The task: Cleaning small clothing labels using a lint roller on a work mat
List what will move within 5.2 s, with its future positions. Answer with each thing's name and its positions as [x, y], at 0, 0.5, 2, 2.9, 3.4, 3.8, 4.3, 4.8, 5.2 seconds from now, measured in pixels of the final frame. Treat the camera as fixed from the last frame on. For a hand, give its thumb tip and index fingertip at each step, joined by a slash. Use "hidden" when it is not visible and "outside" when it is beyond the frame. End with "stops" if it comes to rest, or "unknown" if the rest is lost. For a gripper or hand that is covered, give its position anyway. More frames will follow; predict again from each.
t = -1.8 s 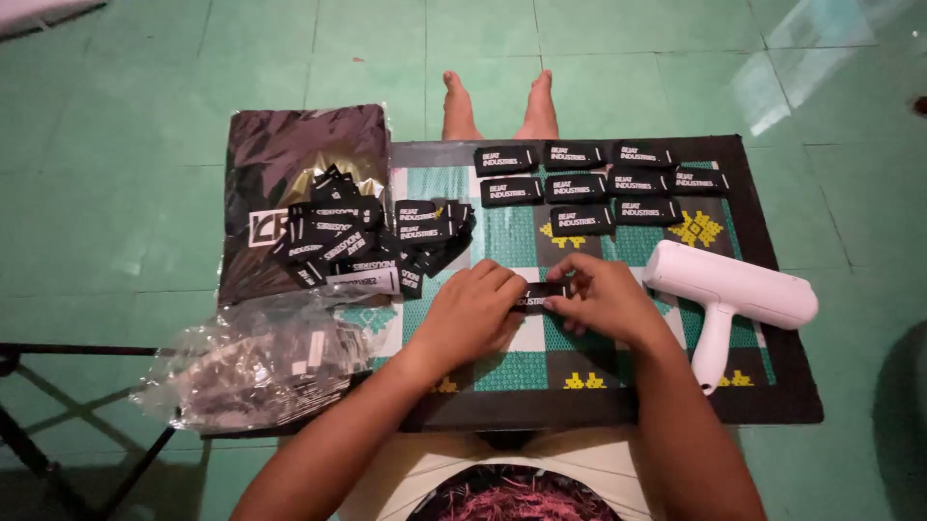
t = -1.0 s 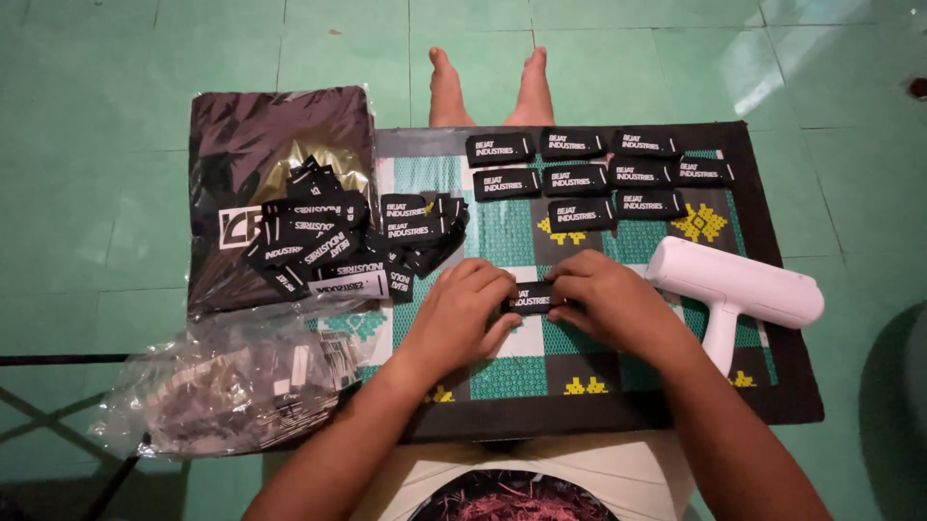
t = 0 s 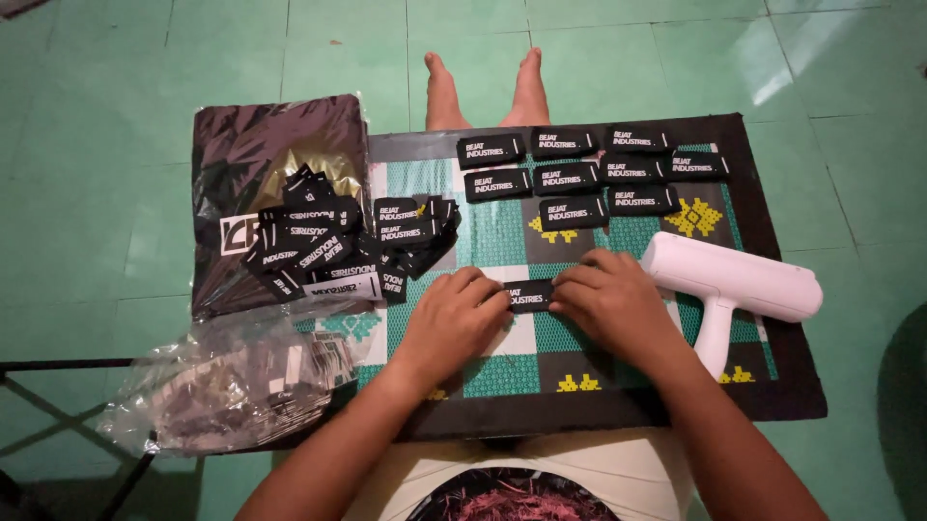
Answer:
left hand: [509, 305]/[504, 302] [497, 314]/[507, 308] [518, 336]/[507, 288] [508, 310]/[503, 293] [511, 316]/[504, 294] [506, 314]/[506, 292] [504, 308]/[503, 304] stops
right hand: [554, 302]/[556, 296] [551, 302]/[548, 286] [555, 304]/[555, 283] [549, 303]/[542, 281] [530, 313]/[527, 306] [530, 312]/[525, 307] [531, 313]/[526, 306] [531, 312]/[527, 306] [538, 312]/[539, 306]

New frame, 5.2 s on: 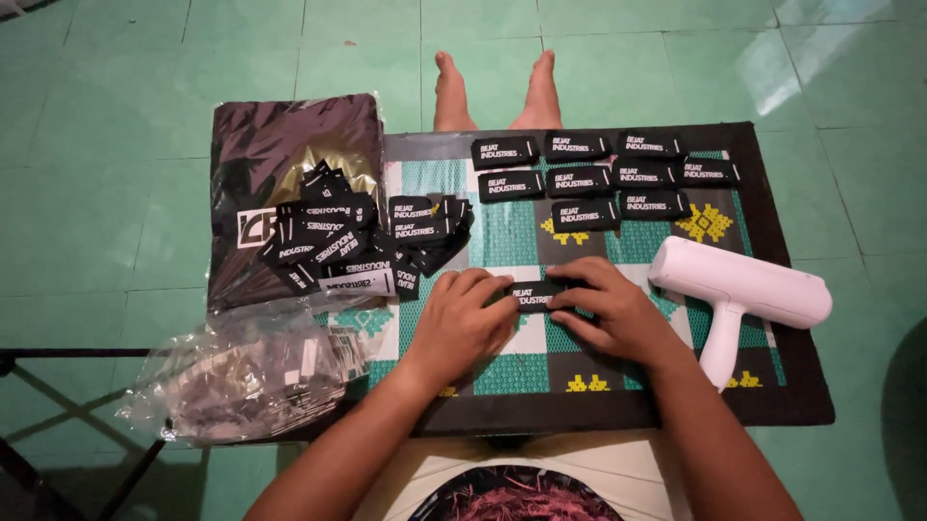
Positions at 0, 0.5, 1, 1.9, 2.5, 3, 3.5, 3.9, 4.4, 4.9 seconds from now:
white lint roller: [737, 289] [737, 289] [737, 289] [737, 289] [737, 289] [740, 290] [638, 303] [565, 317] [563, 322] [561, 323]
left hand: [512, 307]/[513, 306] [509, 308]/[510, 308] [504, 312]/[512, 307] [510, 356]/[510, 314] [510, 361]/[509, 320] [504, 357]/[508, 322] [505, 355]/[507, 323] [509, 357]/[514, 320] stops
right hand: [550, 311]/[551, 305] [554, 308]/[556, 301] [559, 310]/[562, 305] [567, 303]/[562, 289] [649, 317]/[684, 300] [710, 318]/[747, 308] [676, 329]/[667, 269] [600, 318]/[578, 279] [559, 328]/[571, 283] [542, 330]/[545, 271]

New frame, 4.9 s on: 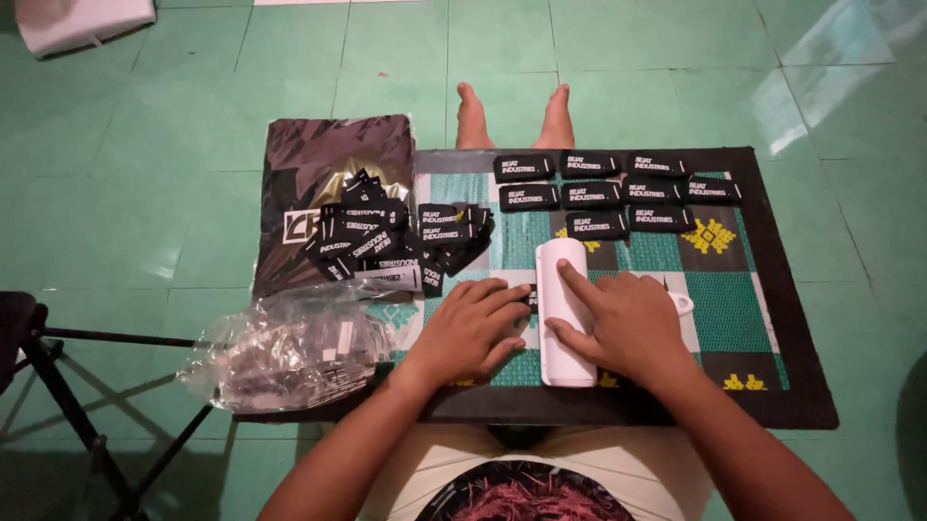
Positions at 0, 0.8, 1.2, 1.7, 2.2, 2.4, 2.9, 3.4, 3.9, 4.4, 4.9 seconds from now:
white lint roller: [574, 313] [598, 311] [657, 313] [576, 303] [582, 308] [587, 308] [604, 310] [666, 317] [577, 303] [577, 304] [624, 312]
right hand: [556, 321]/[560, 269] [576, 324]/[583, 272] [638, 327]/[649, 263] [558, 307]/[567, 256] [558, 310]/[564, 263] [561, 310]/[567, 264] [580, 313]/[588, 264] [643, 319]/[667, 267] [556, 305]/[568, 255] [553, 306]/[563, 256] [601, 314]/[612, 264]

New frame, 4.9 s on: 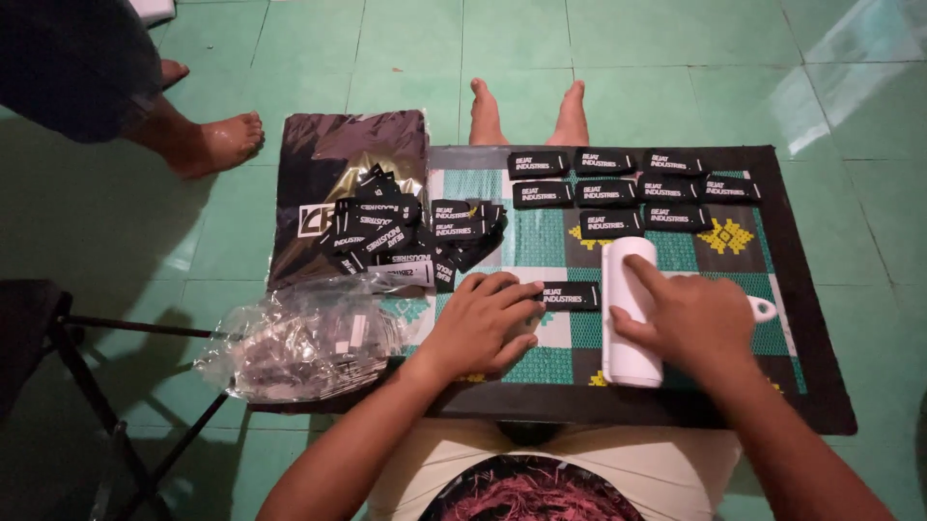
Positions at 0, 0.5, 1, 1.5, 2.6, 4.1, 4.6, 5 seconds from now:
white lint roller: [639, 313] [655, 309] [590, 307] [608, 311] [591, 310] [646, 324] [616, 312] [601, 316]
right hand: [614, 314]/[627, 263] [634, 311]/[661, 258] [565, 311]/[573, 261] [581, 316]/[591, 264] [575, 313]/[584, 261] [622, 326]/[636, 278] [602, 316]/[612, 261] [577, 316]/[586, 265]

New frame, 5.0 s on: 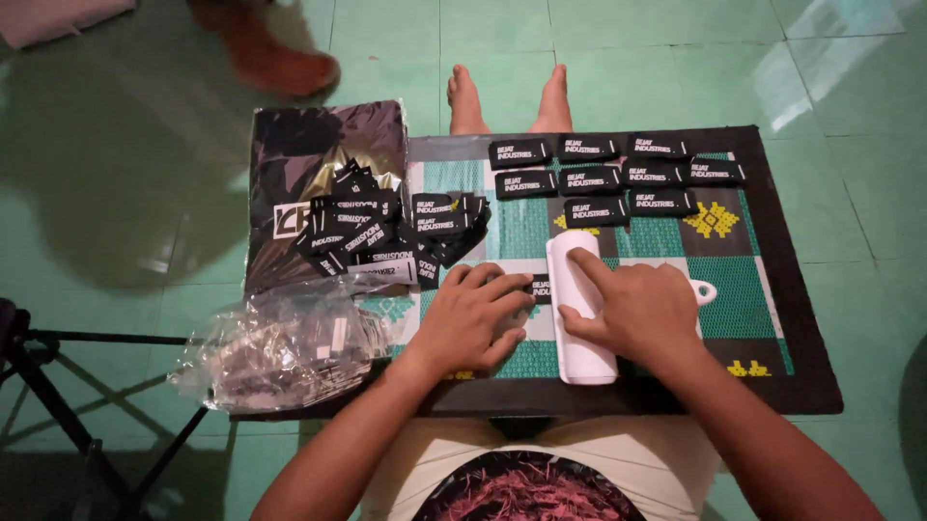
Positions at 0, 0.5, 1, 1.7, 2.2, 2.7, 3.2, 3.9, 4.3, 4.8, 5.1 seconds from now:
white lint roller: [588, 307] [638, 312] [627, 306] [598, 310] [663, 318] [604, 311] [582, 308] [670, 321] [613, 307] [588, 309] [609, 312]
right hand: [564, 308]/[572, 256] [610, 314]/[626, 263] [610, 312]/[627, 252] [574, 313]/[581, 258] [642, 318]/[666, 266] [583, 314]/[597, 258] [561, 310]/[571, 257] [648, 324]/[675, 268] [595, 312]/[606, 255] [566, 312]/[576, 257] [591, 315]/[598, 259]

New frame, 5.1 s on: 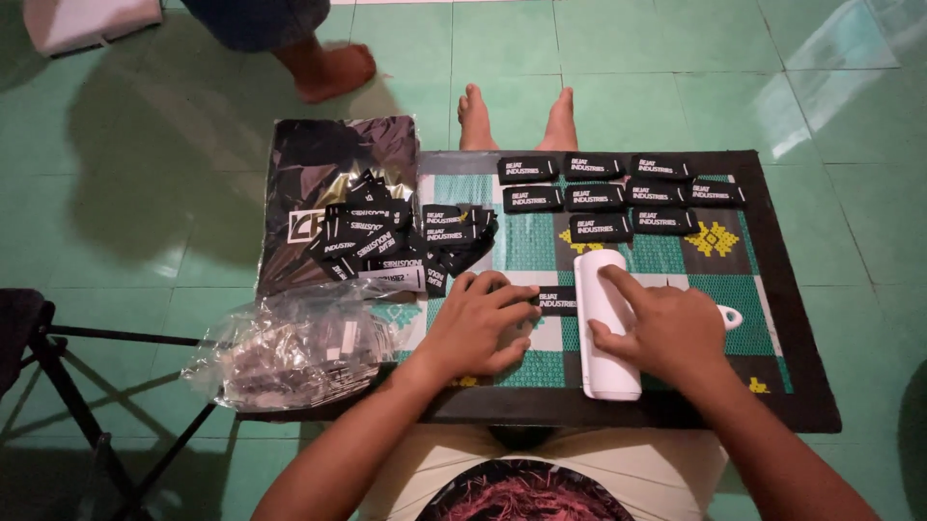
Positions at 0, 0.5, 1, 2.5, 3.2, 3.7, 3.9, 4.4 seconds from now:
white lint roller: [614, 324] [678, 338] [596, 324] [662, 331] [592, 325] [627, 330] [663, 335] [605, 323]
right hand: [596, 327]/[605, 272] [657, 337]/[681, 284] [575, 323]/[585, 274] [642, 328]/[668, 277] [570, 325]/[577, 277] [606, 329]/[620, 278] [639, 336]/[666, 283] [586, 322]/[596, 274]

